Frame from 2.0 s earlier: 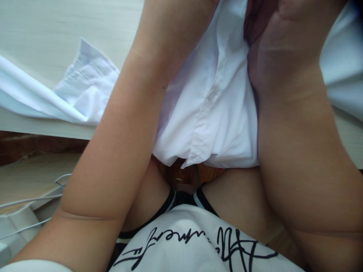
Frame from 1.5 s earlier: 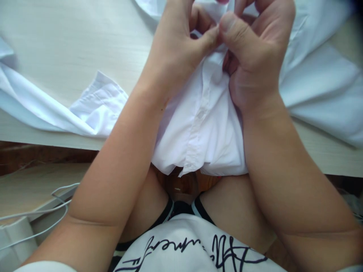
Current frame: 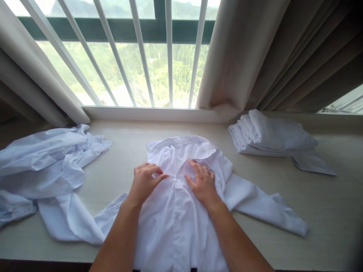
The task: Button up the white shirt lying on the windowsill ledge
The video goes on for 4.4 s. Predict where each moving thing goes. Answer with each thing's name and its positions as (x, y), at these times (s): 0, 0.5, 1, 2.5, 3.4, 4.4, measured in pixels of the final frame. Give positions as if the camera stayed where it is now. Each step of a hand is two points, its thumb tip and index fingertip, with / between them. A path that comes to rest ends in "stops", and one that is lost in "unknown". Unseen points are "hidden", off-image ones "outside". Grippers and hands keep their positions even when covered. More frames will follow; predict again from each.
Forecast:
left hand: (168, 175)/(162, 177) (160, 178)/(161, 172) (159, 173)/(154, 174) (146, 166)/(152, 161) (147, 164)/(143, 168) (156, 162)/(153, 160)
right hand: (188, 174)/(188, 161) (194, 170)/(191, 168) (198, 168)/(194, 167) (198, 167)/(194, 164) (202, 166)/(199, 165) (199, 168)/(194, 166)

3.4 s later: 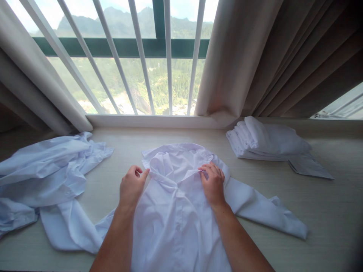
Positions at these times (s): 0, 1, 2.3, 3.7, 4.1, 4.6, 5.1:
white button-up shirt: (177, 208) (179, 207) (185, 211) (185, 211) stops
left hand: (149, 170)/(145, 174) (158, 168)/(155, 166) (184, 180)/(183, 178) (185, 180)/(185, 180) (184, 179)/(183, 178) (185, 183)/(184, 179) (186, 182)/(185, 178)
right hand: (203, 171)/(199, 170) (200, 173)/(195, 172) (187, 178)/(185, 177) stops

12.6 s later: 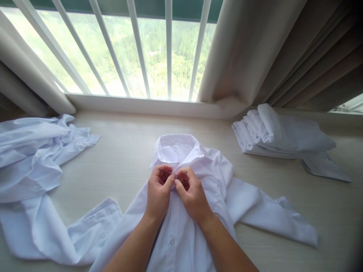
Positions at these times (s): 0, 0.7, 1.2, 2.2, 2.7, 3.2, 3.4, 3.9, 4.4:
left hand: (176, 173)/(171, 170) (180, 176)/(177, 171) (183, 178)/(179, 173) (181, 177)/(179, 173) (182, 178)/(180, 174) (183, 178)/(180, 174) (184, 178)/(181, 175) (180, 175)/(176, 173) (181, 177)/(179, 176)
right hand: (176, 180)/(177, 178) (179, 182)/(181, 176) (181, 181)/(183, 178) stops

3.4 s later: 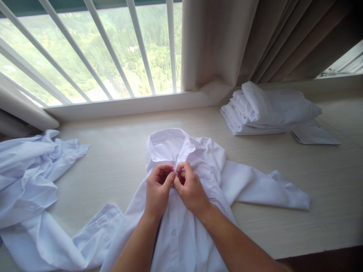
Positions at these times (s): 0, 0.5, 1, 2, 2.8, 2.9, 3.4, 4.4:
left hand: (175, 172)/(173, 169) (171, 170)/(168, 169) (173, 172)/(171, 171) (170, 172)/(172, 172) (168, 171)/(166, 169) (167, 170)/(166, 168) (167, 170)/(167, 168) (175, 173)/(171, 169)

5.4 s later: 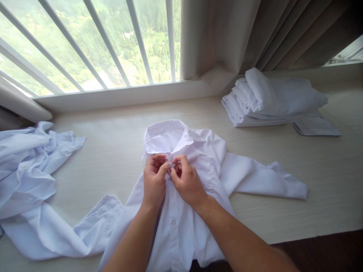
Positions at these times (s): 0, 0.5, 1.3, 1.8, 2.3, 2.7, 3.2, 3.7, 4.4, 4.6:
left hand: (169, 163)/(164, 159) (168, 162)/(164, 158) (171, 161)/(165, 159) (170, 162)/(164, 159) (171, 162)/(165, 159) (171, 162)/(164, 158) (171, 162)/(165, 157) (171, 161)/(165, 158) (171, 161)/(167, 163) (172, 162)/(169, 165)

